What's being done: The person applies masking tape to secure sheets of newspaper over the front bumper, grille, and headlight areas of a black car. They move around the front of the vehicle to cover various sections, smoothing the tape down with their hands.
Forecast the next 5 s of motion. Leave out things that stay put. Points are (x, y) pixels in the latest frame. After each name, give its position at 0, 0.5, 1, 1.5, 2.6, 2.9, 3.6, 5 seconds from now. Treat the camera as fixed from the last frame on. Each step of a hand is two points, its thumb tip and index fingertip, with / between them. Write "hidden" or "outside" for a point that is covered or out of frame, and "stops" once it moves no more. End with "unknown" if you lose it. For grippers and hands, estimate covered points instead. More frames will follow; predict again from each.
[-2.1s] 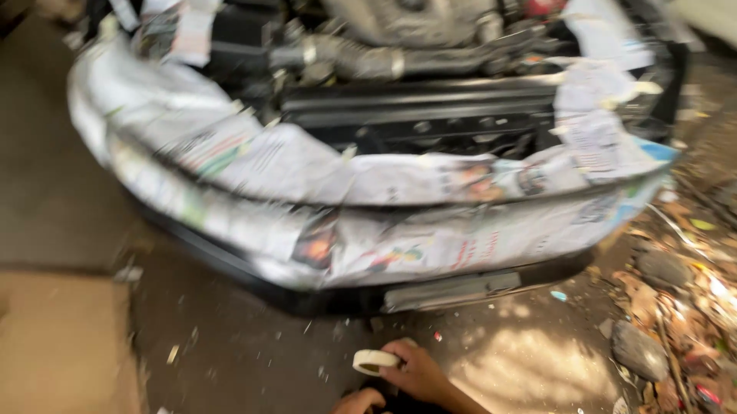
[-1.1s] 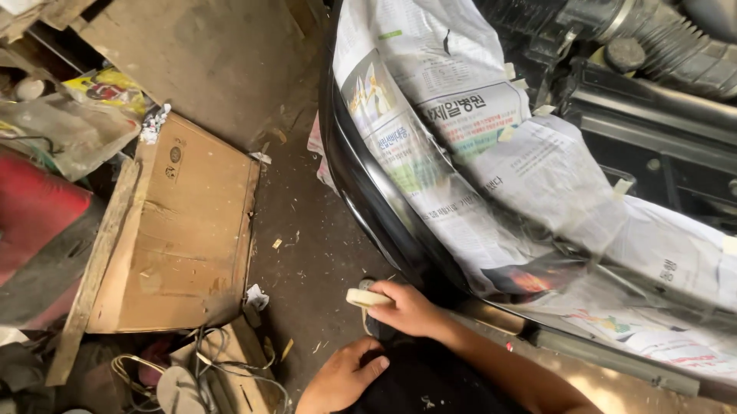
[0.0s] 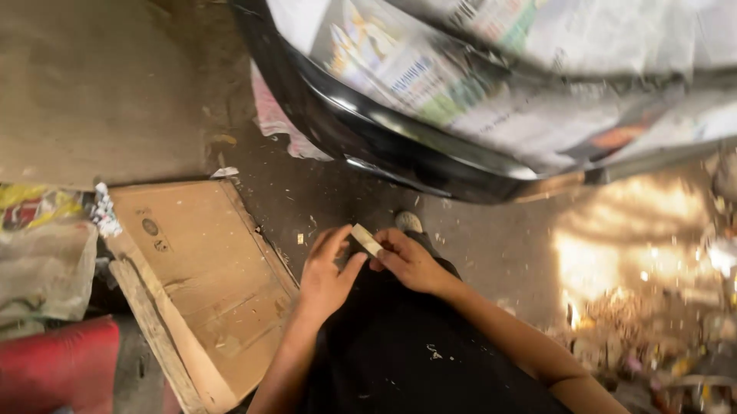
roll of masking tape: (367, 240) (386, 289) (449, 325) (463, 357) (523, 377) (526, 375) (544, 379) (734, 282)
left hand: (362, 255)/(350, 228) (382, 294)/(380, 290) (441, 322)/(437, 320) (457, 359)/(454, 357) (512, 376)/(514, 364) (516, 375)/(519, 352) (533, 372)/(534, 369) (659, 154)/(653, 149)
right hand: (382, 252)/(374, 245) (387, 300)/(386, 287) (446, 331)/(446, 312) (465, 357)/(461, 346) (528, 380)/(526, 371) (533, 378)/(529, 371) (544, 382)/(542, 372) outside

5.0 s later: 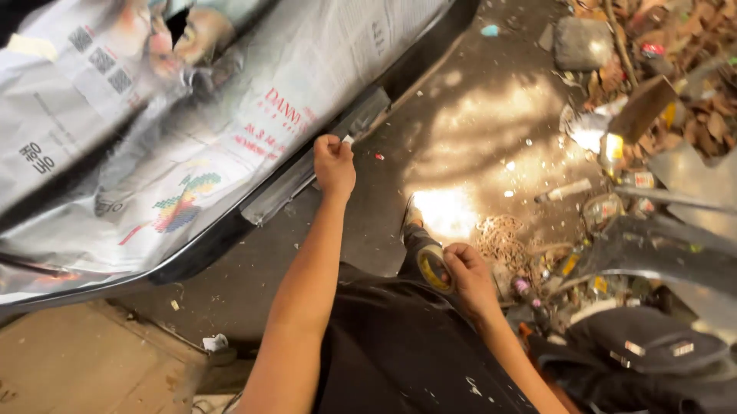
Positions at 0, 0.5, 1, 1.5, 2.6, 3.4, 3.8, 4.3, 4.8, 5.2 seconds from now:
roll of masking tape: (435, 269) (489, 230) (495, 223) (500, 229) (447, 282) (473, 236) (440, 244) (440, 230) (410, 169) (439, 167)
small piece of masking tape: (348, 140) (362, 134) (366, 131) (376, 136) stops
small piece of masking tape: hidden hidden hidden hidden hidden (381, 295) (432, 269) (440, 250) (421, 177) (390, 164)
left hand: (347, 144)/(338, 142) (355, 138)/(342, 139) (358, 136)/(346, 149) (353, 148)/(350, 163) (446, 285)/(445, 286) (388, 303)/(387, 301) (437, 283)/(435, 279) (440, 262)/(438, 260) (416, 195)/(391, 202) (395, 168)/(392, 165)
right hand: (448, 256)/(446, 254) (495, 216)/(492, 215) (504, 209)/(499, 208) (509, 208)/(498, 201) (455, 284)/(443, 272) (466, 224)/(463, 207) (443, 264)/(441, 261) (444, 243)/(443, 243) (412, 171)/(415, 173) (450, 164)/(443, 160)

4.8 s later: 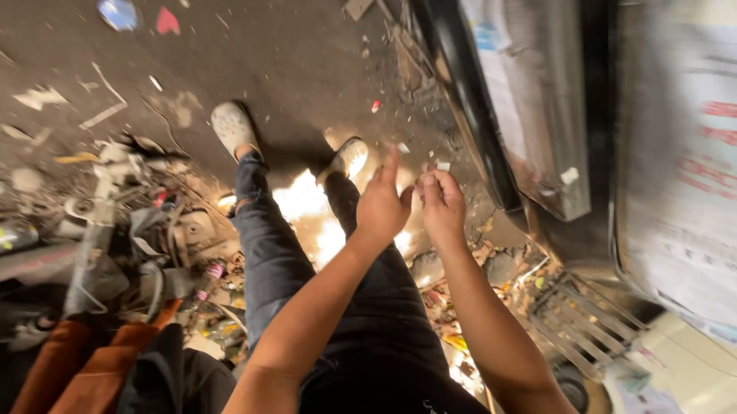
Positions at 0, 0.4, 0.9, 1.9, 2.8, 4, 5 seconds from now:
roll of masking tape: (431, 175) (414, 201) (398, 225) (410, 225) (404, 226) (196, 118) outside
small piece of masking tape: (418, 187) (431, 143) (513, 133) (524, 118) (527, 115) hidden hidden
left hand: (408, 190)/(397, 151) (426, 148)/(429, 144) (511, 138)/(516, 139) (522, 117)/(527, 120) (521, 118)/(519, 140) (183, 124)/(185, 116) (266, 8)/(271, 2)
right hand: (429, 178)/(422, 179) (398, 202)/(401, 191) (387, 227)/(391, 212) (402, 228)/(404, 218) (408, 230)/(402, 218) (201, 132)/(199, 104) (302, 18)/(301, 16)

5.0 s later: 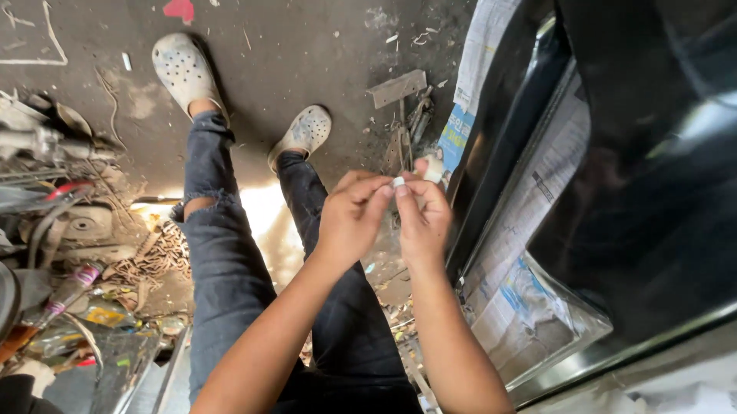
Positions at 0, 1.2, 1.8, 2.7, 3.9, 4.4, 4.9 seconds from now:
roll of masking tape: (432, 171) (430, 190) (361, 234) (383, 215) (385, 217) (383, 216) (377, 217)
small piece of masking tape: (398, 182) (439, 150) (526, 72) (593, 58) (608, 54) (613, 51) (592, 49)
left hand: (390, 193)/(391, 181) (424, 174)/(429, 161) (513, 83)/(515, 65) (579, 80)/(590, 59) (594, 76)/(601, 61) (583, 88)/(603, 63) (551, 106)/(577, 42)
right hand: (401, 191)/(399, 187) (463, 180)/(438, 157) (356, 231)/(360, 213) (363, 231)/(365, 214) (365, 235)/(366, 216) (364, 233)/(365, 214) (377, 223)/(375, 202)

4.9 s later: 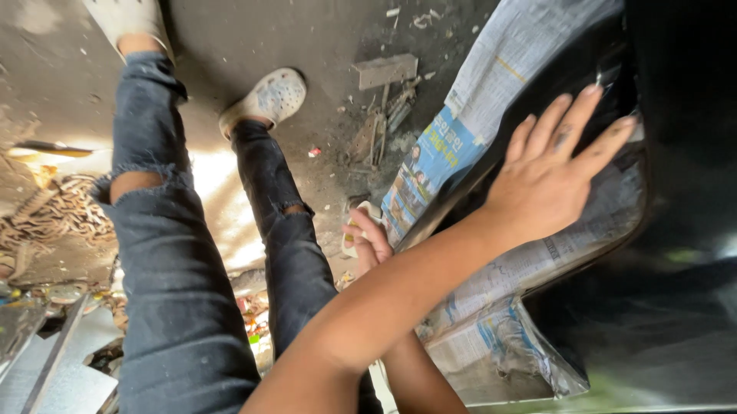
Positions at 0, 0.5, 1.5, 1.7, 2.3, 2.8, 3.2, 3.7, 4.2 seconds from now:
roll of masking tape: (358, 230) (382, 174) outside outside hidden outside outside outside outside
left hand: (575, 173)/(625, 122) (351, 140)/(371, 83) outside outside unknown
right hand: (357, 237)/(357, 213) (398, 175)/(400, 147) outside outside outside outside outside outside outside

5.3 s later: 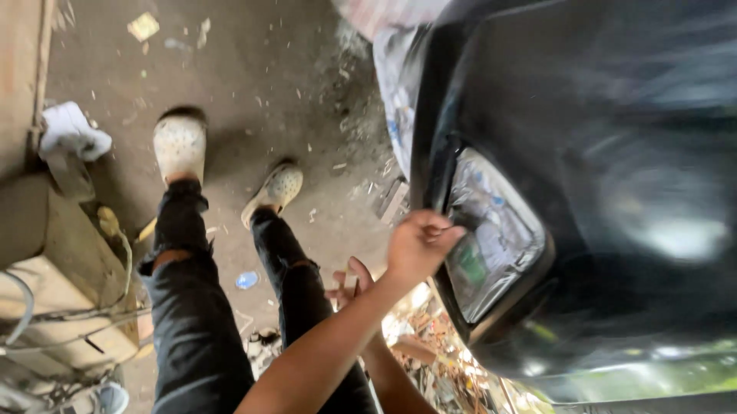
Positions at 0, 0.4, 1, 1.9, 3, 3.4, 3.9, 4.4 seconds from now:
roll of masking tape: (349, 287) (343, 282) (318, 268) (386, 155) (734, 260) (691, 307) outside outside
left hand: (455, 232)/(444, 231) (288, 263)/(275, 237) (263, 291)/(256, 228) (273, 174)/(267, 119) (378, 213)/(361, 158) (585, 72)/(556, 66) outside outside
right hand: (337, 291)/(351, 264) (333, 284)/(344, 255) (269, 311)/(277, 306) (316, 203)/(323, 197) (672, 296)/(664, 264) (724, 313)/(712, 221) outside outside

